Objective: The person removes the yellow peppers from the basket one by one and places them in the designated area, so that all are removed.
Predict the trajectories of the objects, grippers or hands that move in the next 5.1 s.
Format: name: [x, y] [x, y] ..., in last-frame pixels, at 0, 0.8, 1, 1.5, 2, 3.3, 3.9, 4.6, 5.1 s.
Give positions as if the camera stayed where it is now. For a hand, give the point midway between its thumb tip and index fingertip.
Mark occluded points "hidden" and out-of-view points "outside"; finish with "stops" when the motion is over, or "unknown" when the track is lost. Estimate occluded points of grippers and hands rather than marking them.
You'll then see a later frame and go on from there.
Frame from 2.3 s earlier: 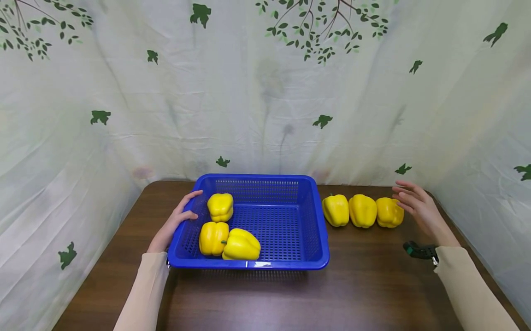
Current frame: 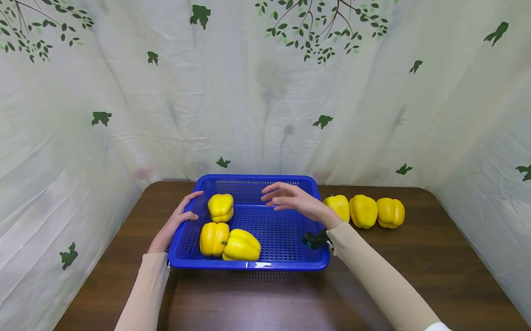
yellow bell pepper: [241, 246] [241, 246] [241, 246] [241, 247] [243, 246] [252, 228] [261, 216] [279, 201] [290, 196]
right hand: [261, 196] [242, 221] [240, 224] [232, 237] [231, 241] [243, 218] [254, 205] [273, 189] [287, 183]

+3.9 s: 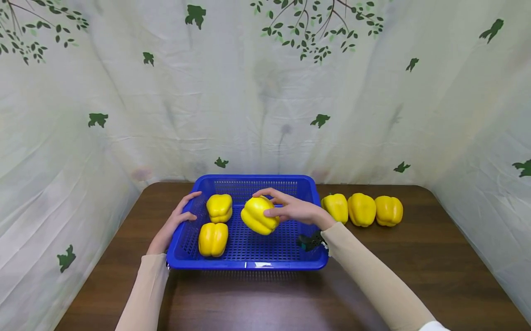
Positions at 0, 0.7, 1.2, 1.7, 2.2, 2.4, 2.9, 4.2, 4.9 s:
yellow bell pepper: [260, 216] [277, 201] [288, 195] [303, 189] [315, 187] [320, 188] [330, 193] [343, 216] [346, 230]
right hand: [251, 205] [271, 188] [285, 182] [301, 178] [315, 176] [319, 177] [329, 181] [345, 205] [347, 220]

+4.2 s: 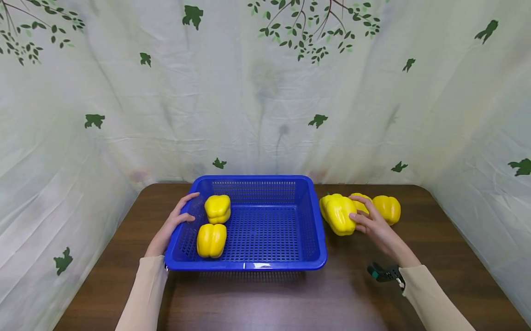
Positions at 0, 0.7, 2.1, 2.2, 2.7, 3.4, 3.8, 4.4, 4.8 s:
yellow bell pepper: [341, 216] [344, 230] [339, 241] stops
right hand: [343, 205] [346, 219] [345, 230] [345, 229] [348, 222] [340, 208] [324, 202] [300, 197] [286, 198]

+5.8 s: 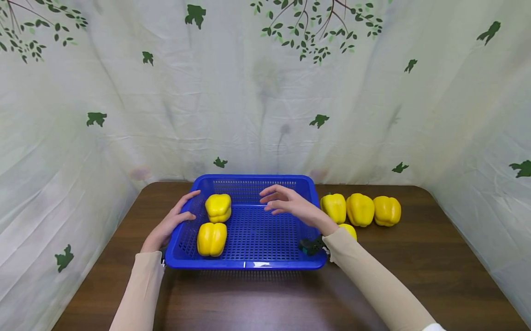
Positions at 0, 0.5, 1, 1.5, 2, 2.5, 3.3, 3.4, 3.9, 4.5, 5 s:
yellow bell pepper: [212, 239] [212, 239] [212, 239] [212, 239] [212, 239] [212, 239] [211, 241] [210, 241] [218, 240] [228, 237] [236, 231]
right hand: [257, 199] [238, 209] [229, 216] [220, 224] [214, 229] [210, 232] [206, 231] [205, 231] [210, 230] [217, 229] [227, 222]

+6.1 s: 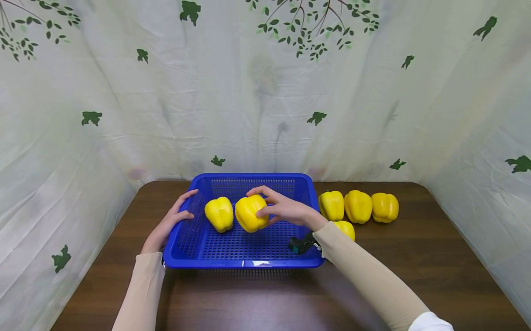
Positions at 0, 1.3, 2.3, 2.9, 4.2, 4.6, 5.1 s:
yellow bell pepper: [252, 213] [283, 203] [310, 199] [324, 202] [355, 211] [363, 215] [369, 221]
right hand: [245, 204] [278, 193] [306, 189] [320, 191] [351, 203] [359, 205] [366, 211]

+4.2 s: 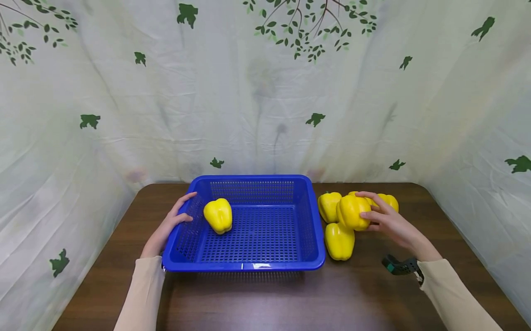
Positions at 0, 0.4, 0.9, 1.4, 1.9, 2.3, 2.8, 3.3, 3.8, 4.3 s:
yellow bell pepper: [354, 212] [362, 216] [369, 222] [371, 233] [370, 238] stops
right hand: [350, 204] [358, 207] [365, 213] [368, 224] [365, 230] [365, 229] [366, 229] [368, 225] [367, 215] [355, 207]

